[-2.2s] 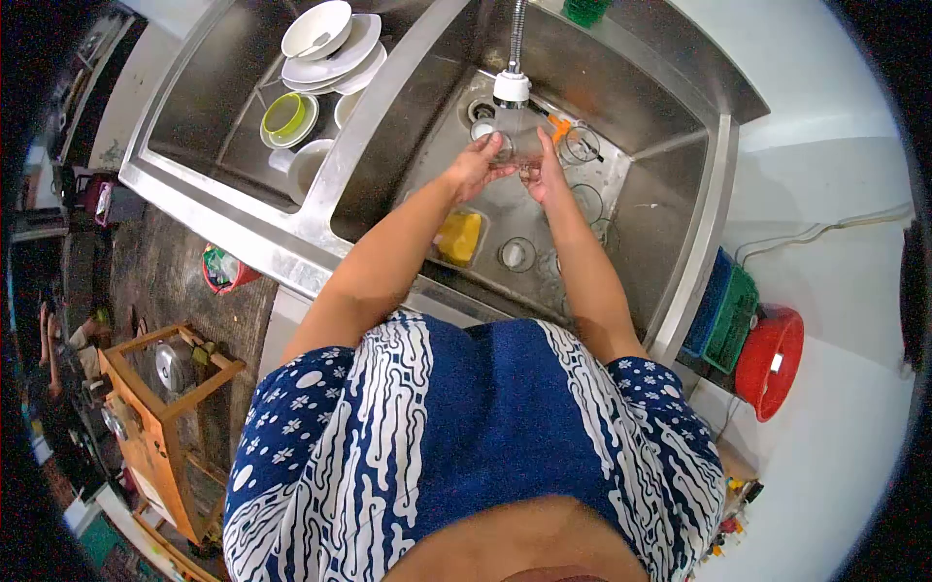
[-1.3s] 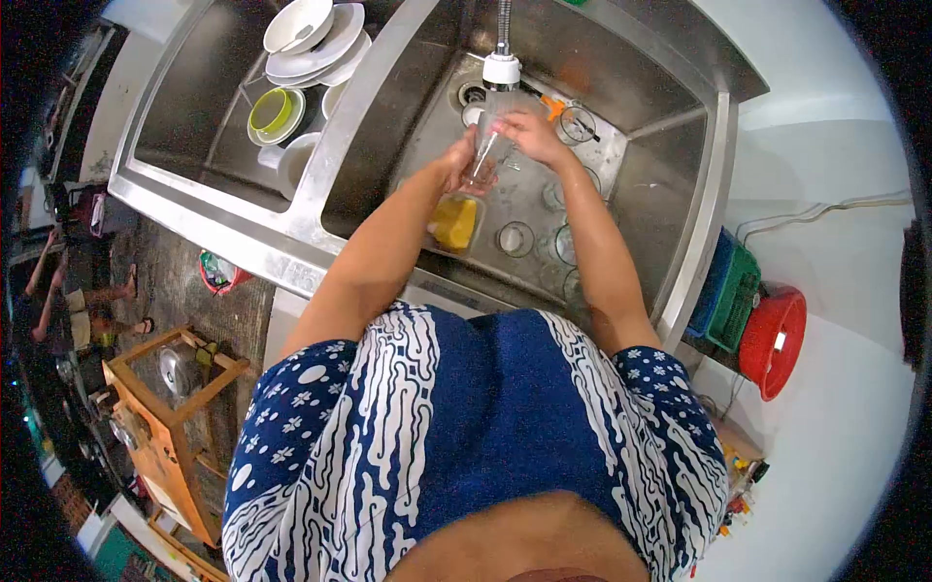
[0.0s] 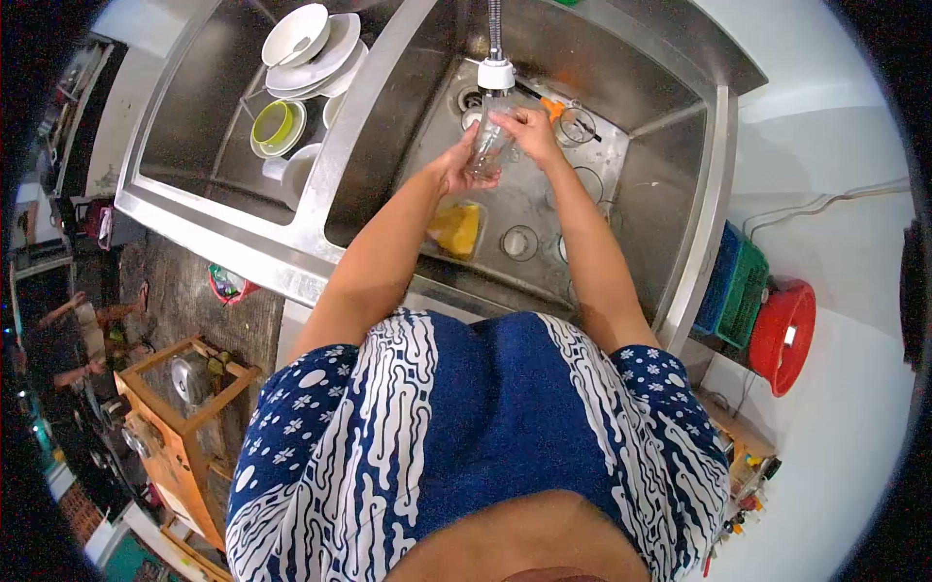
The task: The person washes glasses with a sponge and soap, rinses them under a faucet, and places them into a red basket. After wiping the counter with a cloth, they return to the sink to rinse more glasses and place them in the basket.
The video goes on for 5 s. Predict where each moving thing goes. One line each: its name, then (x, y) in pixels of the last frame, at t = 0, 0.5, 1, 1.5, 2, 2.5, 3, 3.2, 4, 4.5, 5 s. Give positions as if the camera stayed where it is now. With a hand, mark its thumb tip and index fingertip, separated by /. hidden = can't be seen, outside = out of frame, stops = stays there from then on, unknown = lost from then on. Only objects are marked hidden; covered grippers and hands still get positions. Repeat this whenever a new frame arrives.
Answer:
clear glass mug: (491, 144) (481, 149) (468, 157) (350, 227) (286, 405) (252, 469) (257, 443) hidden hidden hidden hidden
small clear glass: (472, 122) (472, 122) (492, 138) (510, 152) (543, 149) (588, 147) (618, 132) (638, 108) (555, 136) (498, 90) (513, 127)
left hand: (474, 117)/(497, 151) (490, 164)/(459, 132) (449, 196)/(432, 149) (360, 310)/(315, 277) (301, 409)/(291, 416) (254, 468)/(249, 482) (250, 436)/(257, 447) (244, 434)/(255, 456) (441, 119)/(415, 90) (479, 73)/(488, 88) (501, 90)/(524, 111)
right hand: (492, 117)/(505, 128) (516, 120)/(505, 130) (471, 135)/(479, 102) (495, 151)/(503, 140) (533, 122)/(540, 104) (591, 131)/(601, 107) (632, 117)/(638, 104) (659, 104)/(662, 95) (547, 121)/(565, 101) (501, 98)/(520, 85) (518, 111)/(513, 98)

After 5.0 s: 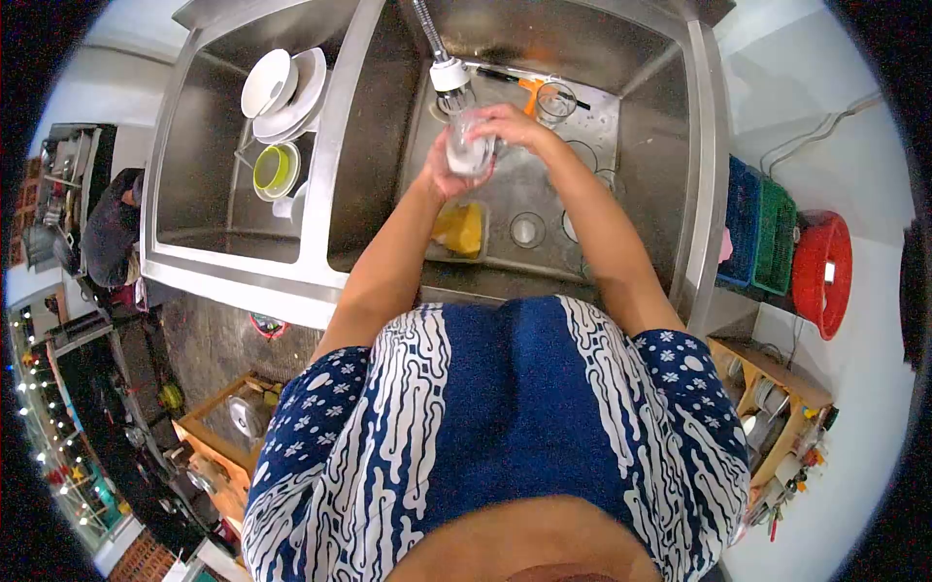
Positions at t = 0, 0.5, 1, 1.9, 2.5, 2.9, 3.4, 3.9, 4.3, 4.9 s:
small clear glass: (467, 144) (463, 165) (457, 168) (473, 148) (462, 157) (458, 136) (461, 140) (464, 139) (469, 134) (478, 133)
left hand: (453, 107)/(483, 116) (445, 134)/(455, 133) (448, 137)/(475, 149) (456, 117)/(471, 130) (442, 117)/(478, 136) (425, 106)/(448, 105) (431, 107)/(455, 110) (423, 113)/(452, 107) (453, 113)/(467, 108) (491, 145)/(454, 105)
right hand: (472, 124)/(469, 109) (449, 163)/(452, 160) (463, 162)/(463, 156) (462, 124)/(461, 134) (464, 159)/(465, 154) (465, 136)/(460, 132) (477, 152)/(458, 139) (458, 110)/(455, 118) (476, 96)/(477, 112) (492, 106)/(477, 107)

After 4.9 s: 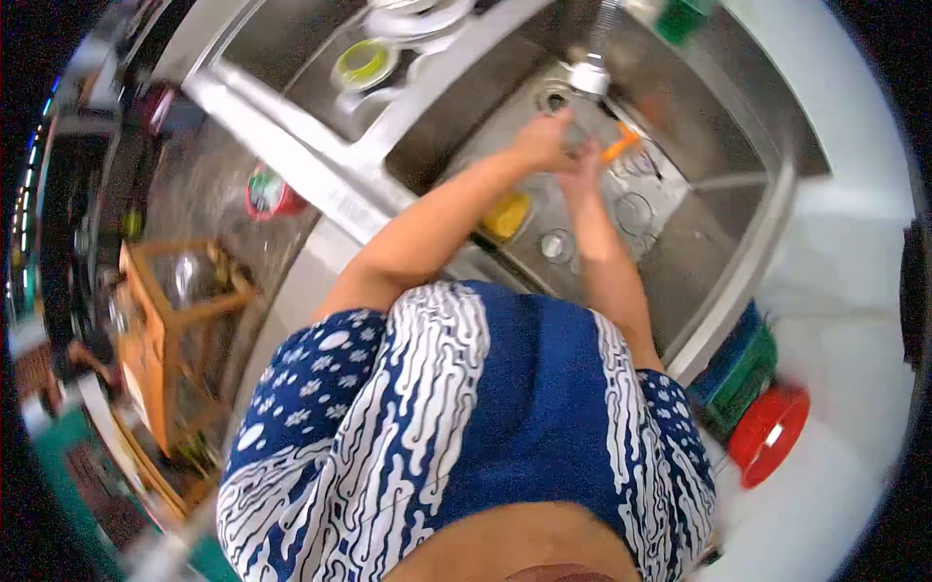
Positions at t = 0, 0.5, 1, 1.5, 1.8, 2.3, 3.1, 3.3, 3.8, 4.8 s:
small clear glass: (574, 143) (403, 182) (238, 427) (294, 466) (287, 464) (285, 465) hidden hidden hidden hidden
tall clear glass: (636, 157) hidden hidden hidden hidden hidden (684, 153) (668, 166) (605, 124) (607, 126)
left hand: (579, 158)/(567, 108) (452, 202)/(418, 132) (247, 414)/(222, 426) (302, 459)/(284, 468) (304, 439)/(284, 455) (289, 438)/(285, 461) (605, 71)/(603, 59) (580, 99)/(569, 92) (606, 72)/(624, 124) (601, 85)/(618, 133)
right hand: (591, 130)/(577, 123) (609, 156)/(606, 141) (583, 48)/(593, 46) (540, 23)/(543, 17) (542, 20)/(548, 16) (631, 34)/(637, 24) (673, 153)/(683, 151) (671, 158)/(672, 162) (632, 92)/(628, 92) (635, 88)/(628, 85)

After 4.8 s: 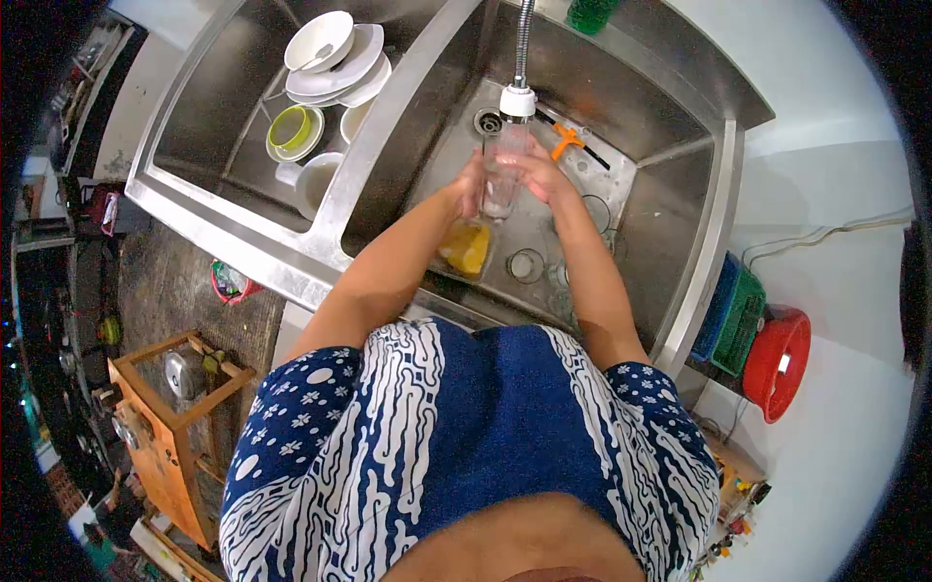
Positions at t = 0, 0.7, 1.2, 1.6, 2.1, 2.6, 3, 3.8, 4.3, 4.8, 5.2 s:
tall clear glass: (499, 180) (505, 172) (501, 170) (506, 177) (503, 177) (509, 170) (503, 174) (509, 164) (520, 179) (525, 172) (671, 237)
left hand: (483, 140)/(513, 170) (483, 140)/(515, 177) (481, 141)/(504, 162) (486, 139)/(526, 182) (486, 132)/(529, 174) (491, 130)/(520, 159) (484, 135)/(511, 160) (502, 142)/(511, 161) (498, 156)/(510, 149) (511, 172)/(499, 180) (513, 177)/(508, 171)
right hand: (510, 146)/(505, 133) (505, 134)/(510, 134) (491, 149)/(500, 136) (521, 131)/(501, 136) (517, 144)/(500, 145) (528, 126)/(509, 132) (499, 133)/(530, 125) (512, 162)/(518, 152) (528, 191)/(537, 169) (563, 160)/(565, 176) (682, 239)/(707, 223)

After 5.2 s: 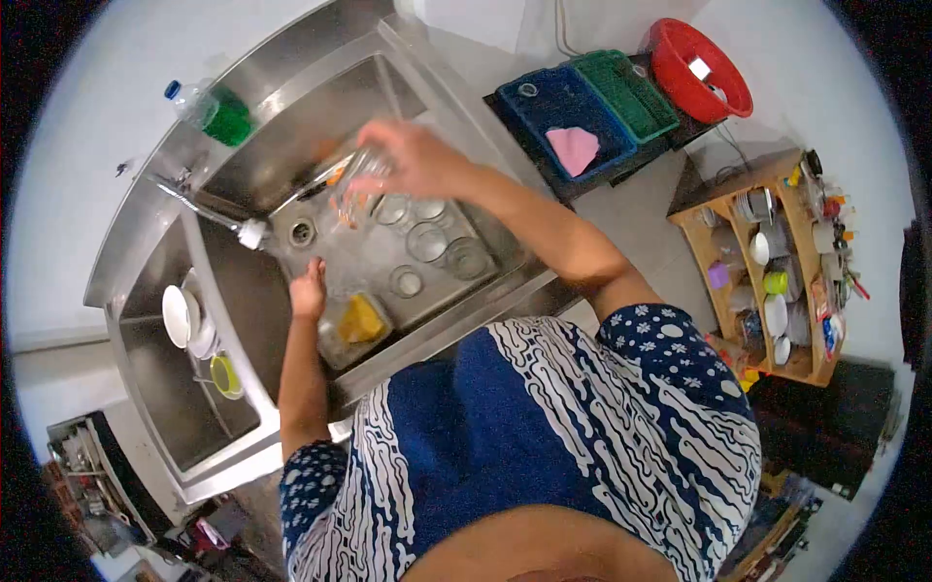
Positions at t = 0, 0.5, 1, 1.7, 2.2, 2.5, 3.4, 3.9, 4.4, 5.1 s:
tall clear glass: (364, 180) (579, 95) (552, 93) hidden hidden hidden hidden hidden hidden hidden
tall clear glass: (390, 207) (390, 207) (390, 207) (390, 207) hidden hidden (313, 287) (317, 302) (314, 304) (315, 296)
left hand: (321, 262)/(316, 263) (383, 255)/(373, 260) (363, 314)/(352, 310) (354, 235)/(351, 234) (378, 370)/(379, 359) (295, 434)/(293, 420) (284, 283)/(320, 267) (281, 289)/(325, 275) (283, 291)/(327, 275) (278, 291)/(320, 272)
right hand: (367, 172)/(375, 132) (577, 90)/(591, 79) (542, 95)/(544, 76) (407, 163)/(398, 145) (393, 236)/(378, 209) (386, 246)/(367, 216) (295, 259)/(298, 258) (301, 280)/(301, 274) (294, 278)/(297, 278) (292, 274)/(306, 265)

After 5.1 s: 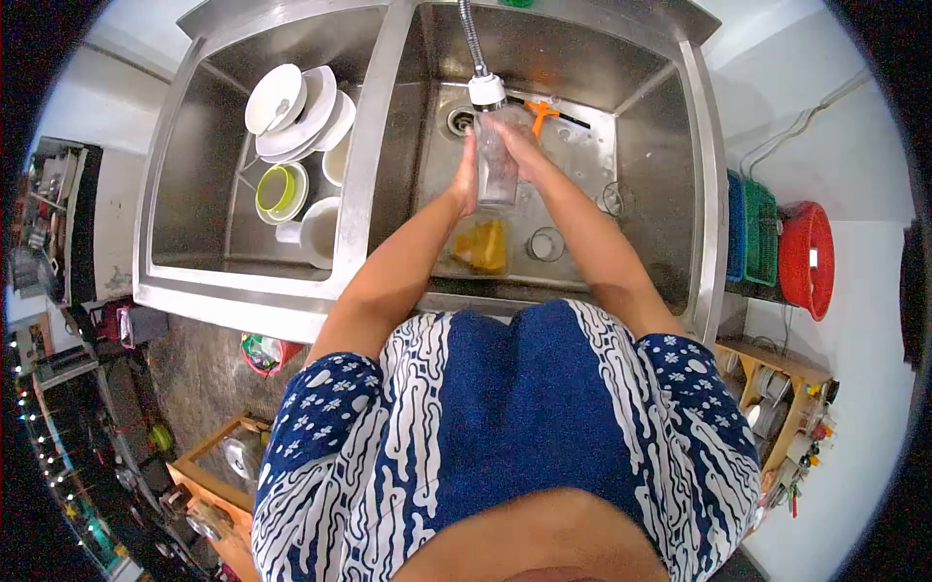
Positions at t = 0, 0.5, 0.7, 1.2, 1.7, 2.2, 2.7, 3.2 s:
left hand: (466, 125)/(511, 145) (464, 136)/(501, 150) (458, 133)/(508, 151) (451, 135)/(499, 151) (456, 137)/(497, 160) (476, 133)/(510, 156) (467, 131)/(505, 151) (473, 134)/(512, 161)
right hand: (483, 123)/(490, 127) (479, 126)/(494, 118) (489, 126)/(480, 130) (473, 140)/(474, 138) (478, 156)/(484, 135) (490, 128)/(500, 132) (483, 130)/(490, 129) (497, 121)/(489, 128)

